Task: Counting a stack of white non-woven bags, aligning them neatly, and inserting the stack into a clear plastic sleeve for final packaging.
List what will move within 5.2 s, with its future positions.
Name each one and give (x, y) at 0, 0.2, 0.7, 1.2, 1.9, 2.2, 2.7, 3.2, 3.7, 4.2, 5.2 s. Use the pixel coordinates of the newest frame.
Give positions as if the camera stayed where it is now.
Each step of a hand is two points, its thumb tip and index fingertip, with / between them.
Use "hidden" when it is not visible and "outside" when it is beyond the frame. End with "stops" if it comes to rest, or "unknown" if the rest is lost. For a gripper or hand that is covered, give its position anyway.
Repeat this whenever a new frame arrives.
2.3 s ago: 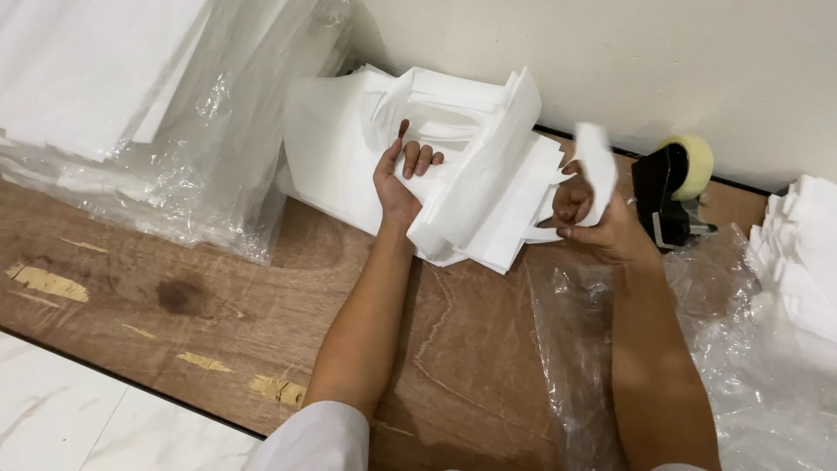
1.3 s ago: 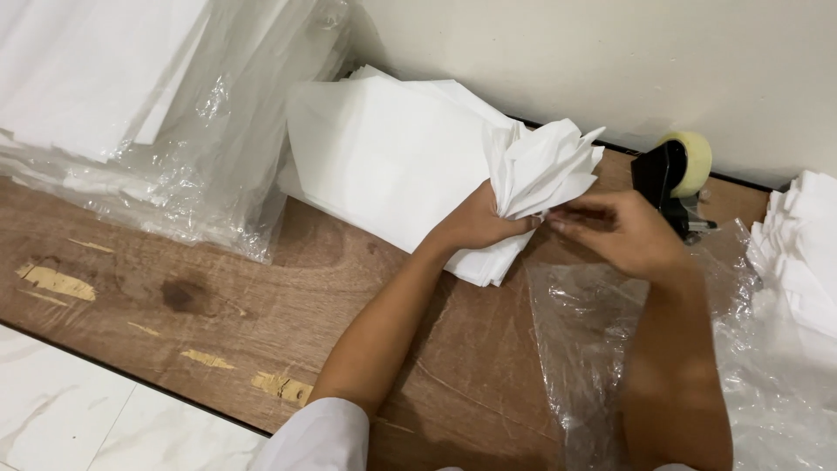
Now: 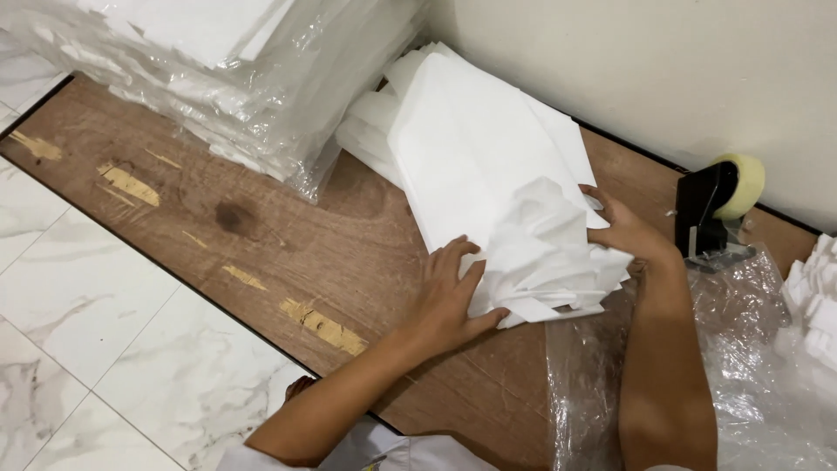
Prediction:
stack of white non-woven bags: (504, 190) (503, 190) (507, 192) (511, 196) (517, 175) (517, 175) (514, 175) stops
left hand: (502, 313)/(483, 272) (507, 356)/(481, 287) (490, 336)/(472, 270) (494, 334)/(475, 260) (480, 300)/(466, 235) (473, 294)/(468, 234) (471, 292)/(464, 233) (469, 292)/(460, 232) (464, 290)/(461, 236) stops
right hand: (574, 240)/(581, 191) (569, 246)/(581, 194) (563, 263)/(579, 197) (586, 265)/(587, 217) (573, 310)/(570, 227) (576, 297)/(574, 230) (580, 298)/(577, 228) (581, 300)/(579, 229) (568, 314)/(568, 235) (572, 296)/(570, 238) (594, 260)/(586, 226)

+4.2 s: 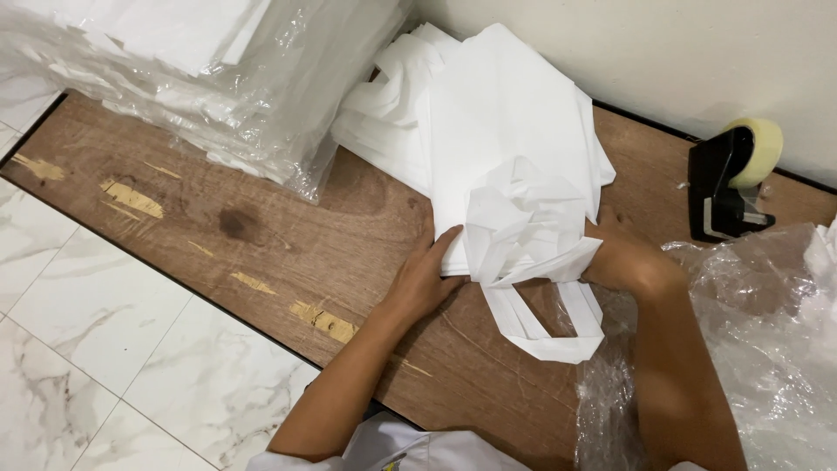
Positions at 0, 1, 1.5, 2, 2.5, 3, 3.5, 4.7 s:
left hand: (470, 278)/(464, 223) (466, 280)/(461, 224) (464, 280)/(461, 226) (464, 282)/(458, 233) (458, 285)/(457, 232) (464, 289)/(456, 237) (463, 282)/(461, 240) (494, 295)/(476, 256)
right hand: (582, 280)/(577, 219) (604, 240)/(593, 205) (602, 266)/(596, 256) (587, 252)/(591, 223) (590, 267)/(577, 227) (564, 291)/(574, 217) (574, 249)/(613, 227) (565, 277)/(599, 230)

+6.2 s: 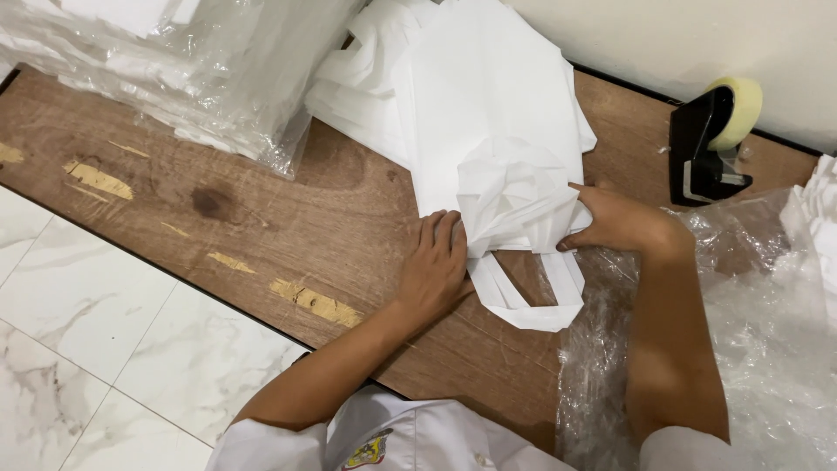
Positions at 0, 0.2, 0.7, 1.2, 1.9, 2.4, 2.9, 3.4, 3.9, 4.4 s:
left hand: (493, 270)/(462, 221) (479, 259)/(460, 223) (479, 233)/(469, 233) (478, 236)/(464, 242) (473, 228)/(462, 225) (473, 227)/(458, 217) (467, 227)/(446, 222) (462, 223)/(429, 185) (463, 224)/(436, 188) (461, 223)/(434, 192)
right hand: (557, 246)/(544, 214) (558, 248)/(547, 206) (592, 246)/(574, 186) (540, 256)/(533, 190) (542, 234)/(571, 224) (538, 224)/(544, 196) (536, 227)/(554, 192) (533, 221)/(582, 148) (526, 218)/(565, 158) (538, 221)/(551, 169)

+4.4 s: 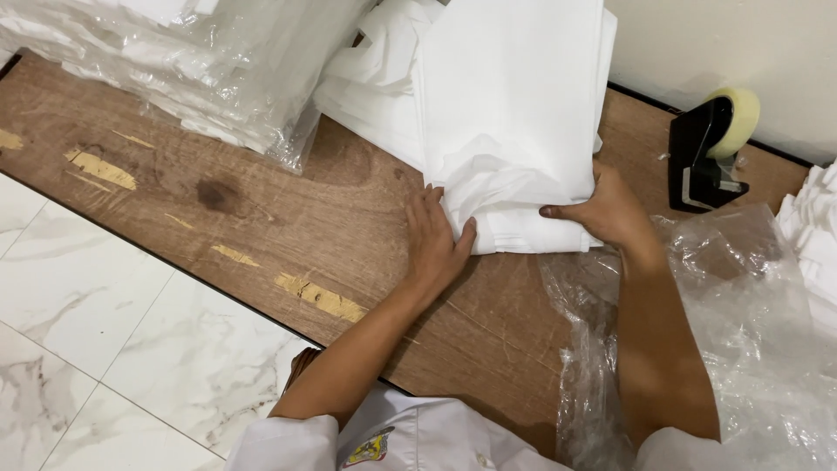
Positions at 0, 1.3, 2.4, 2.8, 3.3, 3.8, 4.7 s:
stack of white non-woven bags: (513, 120) (513, 130) outside (440, 62) (462, 65) (468, 73) (456, 87)
left hand: (471, 221)/(444, 190) (408, 103)/(386, 62) (411, 104)/(395, 71) (405, 105)/(392, 68) (351, 97)/(361, 82) (388, 94)/(353, 66) (381, 91)/(379, 68)
right hand: (546, 221)/(559, 171) (548, 210)/(557, 172) (662, 23)/(677, 29) (494, 139)/(477, 120) (498, 153)/(489, 132) (509, 175)/(482, 135) (450, 26)/outside

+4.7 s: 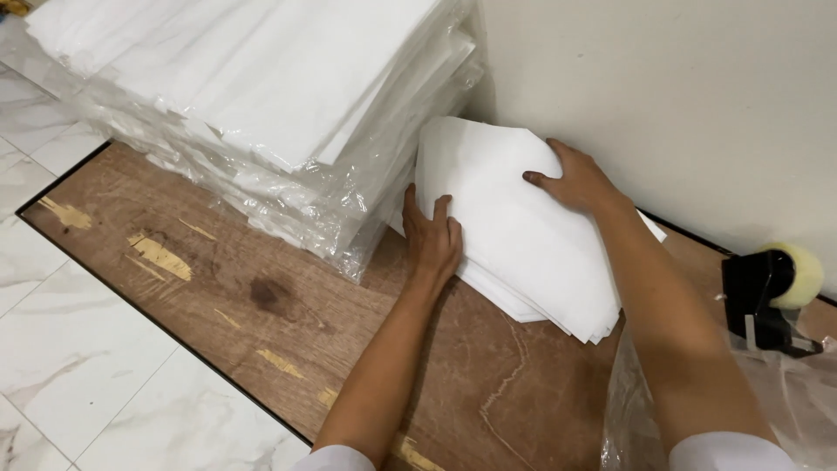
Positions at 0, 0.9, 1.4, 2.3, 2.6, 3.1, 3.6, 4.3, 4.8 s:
stack of white non-woven bags: (521, 222) (540, 240) (542, 235) (542, 230) (532, 228) (537, 232) (540, 231) (534, 227) (541, 228)
stack of white non-woven bags: (497, 293) (497, 293) (497, 293) (497, 293) (497, 293) (497, 293) (497, 293) (497, 293) (414, 239)
left hand: (447, 218)/(447, 197) (520, 174)/(510, 137) (499, 194)/(445, 157) (488, 182)/(455, 160) (526, 293)/(517, 235) (526, 326)/(539, 262) (524, 324)/(533, 262) stops
right hand: (522, 172)/(548, 142) (517, 190)/(519, 157) (514, 189)/(519, 156) (604, 248)/(622, 211) (600, 246)/(620, 208) (602, 246)/(622, 210) (613, 247)/(656, 214) (614, 241)/(639, 210) (622, 237)/(615, 231)

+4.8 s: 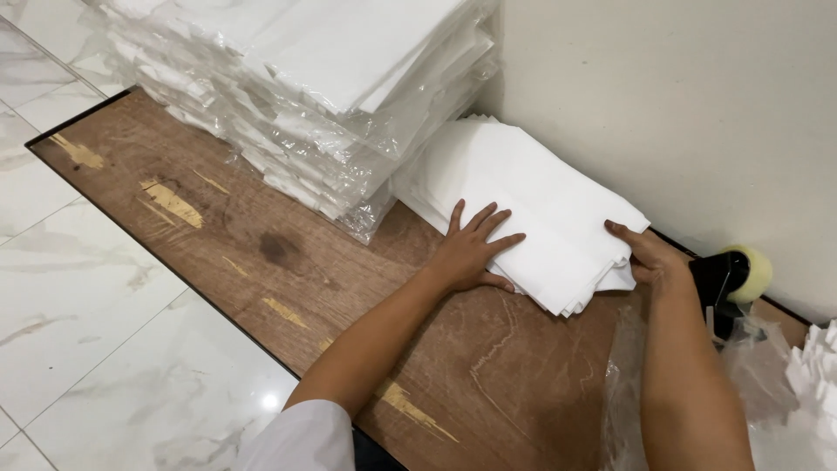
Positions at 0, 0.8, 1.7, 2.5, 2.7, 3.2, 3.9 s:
stack of white non-woven bags: (536, 209) (562, 229) (568, 244) (559, 239) (556, 238) (565, 239) (554, 234)
stack of white non-woven bags: (421, 207) (522, 291) (512, 284) (510, 282) (509, 283) (511, 285) (494, 273)
clear plastic sleeve: (756, 399) (756, 399) (756, 399) (756, 399) (756, 399) (756, 399) outside
left hand: (515, 293)/(523, 235) (515, 282)/(514, 234) (484, 213)/(454, 208) (469, 213)/(447, 211) (470, 213)/(448, 211) (475, 210)/(454, 202) (657, 317)/(670, 309)
right hand: (606, 223)/(600, 221) (634, 255)/(650, 234) (637, 262)/(660, 240) (647, 261)/(643, 254) (638, 264)/(638, 245) (713, 302)/(699, 295) (797, 359)/(804, 334)

